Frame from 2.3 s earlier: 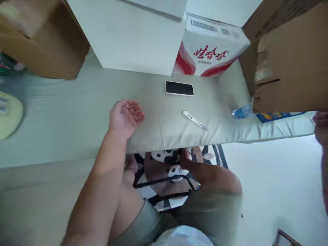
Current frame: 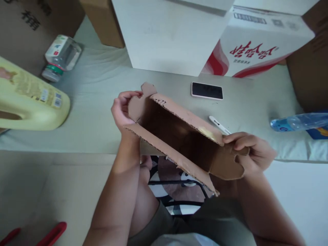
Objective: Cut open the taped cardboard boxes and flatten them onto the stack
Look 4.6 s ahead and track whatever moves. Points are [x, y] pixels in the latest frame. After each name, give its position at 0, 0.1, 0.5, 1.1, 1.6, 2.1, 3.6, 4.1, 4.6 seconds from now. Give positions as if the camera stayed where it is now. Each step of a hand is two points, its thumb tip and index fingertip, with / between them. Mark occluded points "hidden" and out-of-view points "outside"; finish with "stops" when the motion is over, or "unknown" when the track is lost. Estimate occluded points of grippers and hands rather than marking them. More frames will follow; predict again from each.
brown cardboard box with torn seam: [177, 140] [179, 141] [176, 141] [185, 128] [186, 130] [186, 130] [179, 95] [194, 108] [178, 123]
right hand: [232, 143]/[233, 153] [235, 145]/[236, 154] [233, 150]/[225, 143] [219, 141]/[249, 117] [237, 150]/[212, 136] [228, 150]/[211, 137] [205, 149]/[198, 125] [229, 143]/[218, 123] [215, 151]/[206, 142]

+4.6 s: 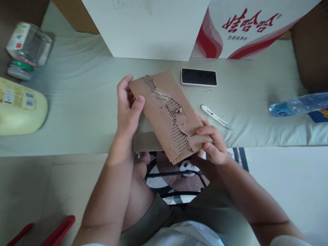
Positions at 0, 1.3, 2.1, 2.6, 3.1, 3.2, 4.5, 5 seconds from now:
brown cardboard box with torn seam: [169, 116] [182, 130] [181, 131] [181, 130] [178, 130] stops
white utility knife: [215, 117] [277, 106] [194, 117] [206, 118] [201, 129] [201, 130] [198, 134] [202, 134]
left hand: [141, 100]/[131, 78] [162, 114]/[156, 90] [162, 112]/[164, 99] [163, 115]/[170, 107] [164, 119]/[166, 108] [164, 120]/[167, 108] [163, 116]/[168, 108] [164, 117]/[168, 109]
right hand: [202, 145]/[193, 136] [263, 103]/[278, 99] [186, 128]/[179, 118] [192, 131]/[192, 117] [186, 135]/[183, 119] [185, 135]/[183, 120] [180, 139]/[184, 128] [184, 135]/[186, 126]

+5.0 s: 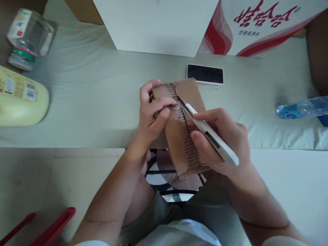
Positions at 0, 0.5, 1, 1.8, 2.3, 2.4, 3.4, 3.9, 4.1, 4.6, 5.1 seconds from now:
brown cardboard box with torn seam: [182, 127] [182, 127] [182, 127] [182, 128] [182, 128] [182, 128] [186, 127] [190, 128] stops
white utility knife: [211, 133] [213, 135] [214, 138] [215, 142] [214, 143] [214, 143] [265, 163] [242, 146] [236, 141] [241, 138] [236, 114]
left hand: [168, 114]/[173, 106] [167, 113]/[174, 105] [166, 111]/[173, 105] [161, 114]/[170, 106] [165, 111]/[171, 105] [166, 113]/[173, 106] [167, 112]/[173, 109] [165, 111]/[173, 110] [167, 110]/[173, 110] [168, 109]/[174, 110] [170, 107]/[174, 109]
right hand: [190, 134]/[192, 124] [196, 132]/[193, 126] [198, 134]/[194, 129] [199, 138]/[194, 134] [198, 139]/[194, 135] [199, 140]/[194, 135] [233, 155]/[224, 153] unknown

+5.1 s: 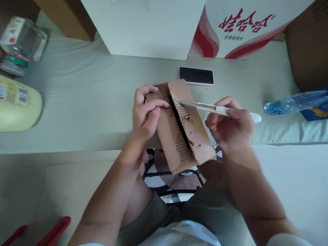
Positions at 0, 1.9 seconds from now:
brown cardboard box with torn seam: [180, 126] [173, 103]
white utility knife: [223, 111] [220, 95]
left hand: [161, 107]/[166, 109] [128, 89]/[140, 91]
right hand: [224, 106]/[218, 109] [211, 126]/[197, 107]

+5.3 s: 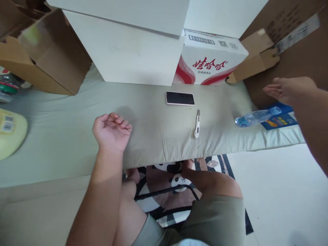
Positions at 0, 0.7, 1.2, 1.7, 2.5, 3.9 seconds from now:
brown cardboard box with clear tape: [46, 56] [46, 56] [57, 63] [153, 129] [170, 135] [168, 133]
left hand: [108, 112]/[110, 118] [59, 128]/[56, 135] [46, 127]/[45, 136] [66, 127]/[93, 119] [141, 119]/[149, 115] [146, 119]/[145, 113]
right hand: [270, 80]/[270, 82] [113, 95]/[105, 88] [64, 78]/[66, 73] [173, 130]/[179, 113] [195, 139]/[190, 134] [193, 136]/[187, 133]

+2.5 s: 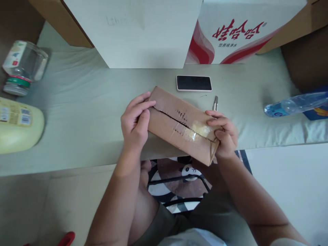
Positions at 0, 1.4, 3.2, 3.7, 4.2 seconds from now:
brown cardboard box with clear tape: [182, 126] [180, 124] [174, 111] [176, 142] [193, 160]
left hand: [147, 109]/[157, 103] [153, 109]/[152, 101] [146, 108]/[145, 115] [153, 116]/[147, 103] [175, 127]/[173, 116]
right hand: [213, 132]/[207, 126] [212, 129]/[204, 125] [203, 135]/[196, 127] [210, 134]/[195, 125] [193, 138]/[179, 124]

